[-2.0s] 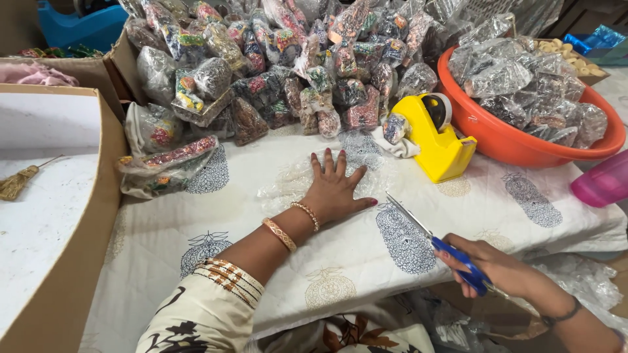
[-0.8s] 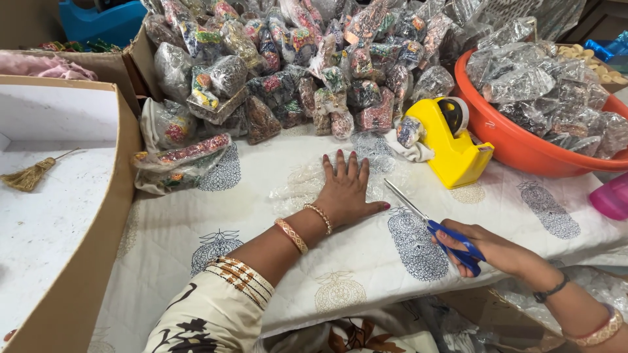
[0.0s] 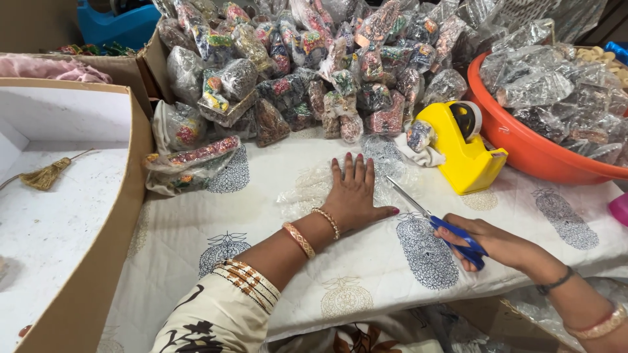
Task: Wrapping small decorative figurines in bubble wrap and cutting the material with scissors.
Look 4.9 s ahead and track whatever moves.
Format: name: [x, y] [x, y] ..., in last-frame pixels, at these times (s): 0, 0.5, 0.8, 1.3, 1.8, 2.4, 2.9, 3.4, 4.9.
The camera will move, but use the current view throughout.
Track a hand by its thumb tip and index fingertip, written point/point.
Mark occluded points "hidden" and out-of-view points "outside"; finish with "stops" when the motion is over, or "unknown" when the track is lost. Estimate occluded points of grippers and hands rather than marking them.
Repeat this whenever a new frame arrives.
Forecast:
blue-handled scissors: [435, 221] [435, 219] [428, 211] [423, 204] [418, 199] [411, 192] [411, 188] [427, 207] [408, 189]
left hand: [397, 213]/[367, 159] [397, 211]/[368, 159] [397, 211]/[367, 159] [398, 212]/[367, 159] [399, 212]/[366, 159] [399, 211]/[371, 166] [400, 211]/[372, 169] [399, 212]/[372, 172] [404, 215]/[379, 179]
right hand: [442, 230]/[446, 244] [442, 230]/[449, 245] [431, 220]/[442, 234] [425, 214]/[434, 226] [421, 207]/[430, 219] [416, 201]/[422, 211] [416, 198]/[426, 209] [432, 214]/[443, 226] [422, 205]/[421, 206]

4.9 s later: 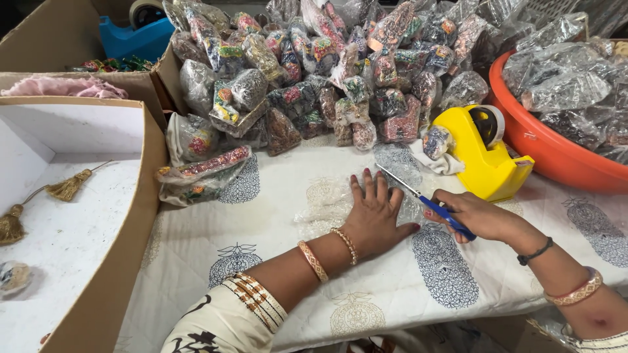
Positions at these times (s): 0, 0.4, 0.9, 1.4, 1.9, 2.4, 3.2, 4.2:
blue-handled scissors: [424, 199] [421, 196] [420, 191] [422, 186] [427, 201] [430, 208] stops
clear plastic wrap sheet: [357, 206] [358, 206] [358, 206] [358, 206] [348, 218] [347, 209] [341, 212] [340, 201]
small clear plastic strip: hidden hidden hidden hidden [408, 175] [418, 186] [445, 225] hidden
left hand: [418, 229]/[392, 189] [418, 230]/[396, 191] [421, 232]/[400, 193] [422, 233]/[399, 195] [396, 220]/[377, 191] [362, 231]/[371, 179] [397, 210]/[401, 180] [391, 207]/[393, 186]
right hand: [437, 217]/[437, 218] [426, 212]/[437, 213] [425, 208]/[437, 207] [424, 203]/[437, 197] [443, 227]/[437, 195] [419, 183]/[413, 176] [466, 228]/[463, 217] outside

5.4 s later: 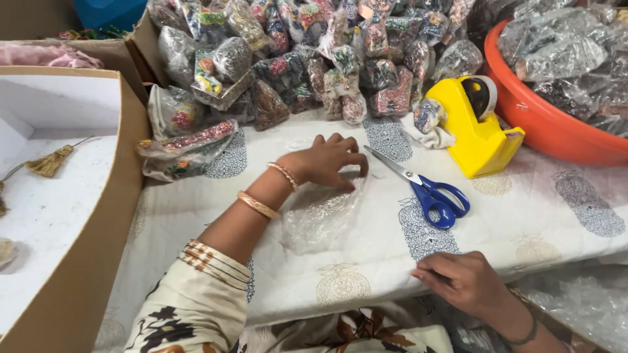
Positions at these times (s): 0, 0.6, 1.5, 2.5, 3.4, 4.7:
blue-handled scissors: [420, 182] [420, 182] [420, 182] [433, 200] [416, 183] [414, 188]
clear plastic wrap sheet: [322, 210] [333, 203] [340, 197] [341, 186] [356, 187] [361, 183]
left hand: [355, 190]/[361, 174] [364, 174]/[366, 154] [366, 166]/[365, 148] [358, 167]/[344, 122] [368, 145]/[367, 142] [368, 144]/[370, 138]
right hand: [420, 277]/[423, 270] [377, 226]/[369, 219] [408, 210]/[399, 210] [444, 226]/[445, 193] [412, 219]/[424, 185] [412, 217]/[422, 196]

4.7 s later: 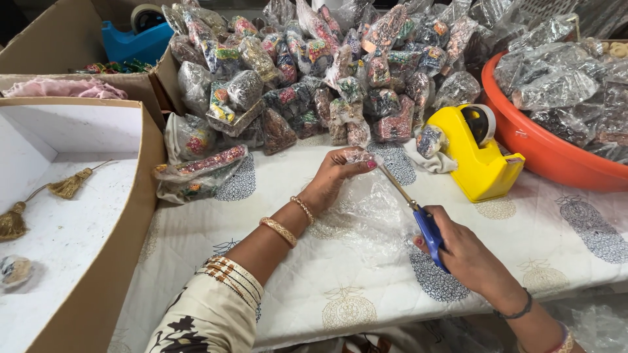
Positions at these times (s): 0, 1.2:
blue-handled scissors: [417, 210] [437, 216]
left hand: [371, 167]/[373, 161] [379, 173]/[384, 153]
right hand: [415, 239]/[425, 218] [429, 243]/[446, 225]

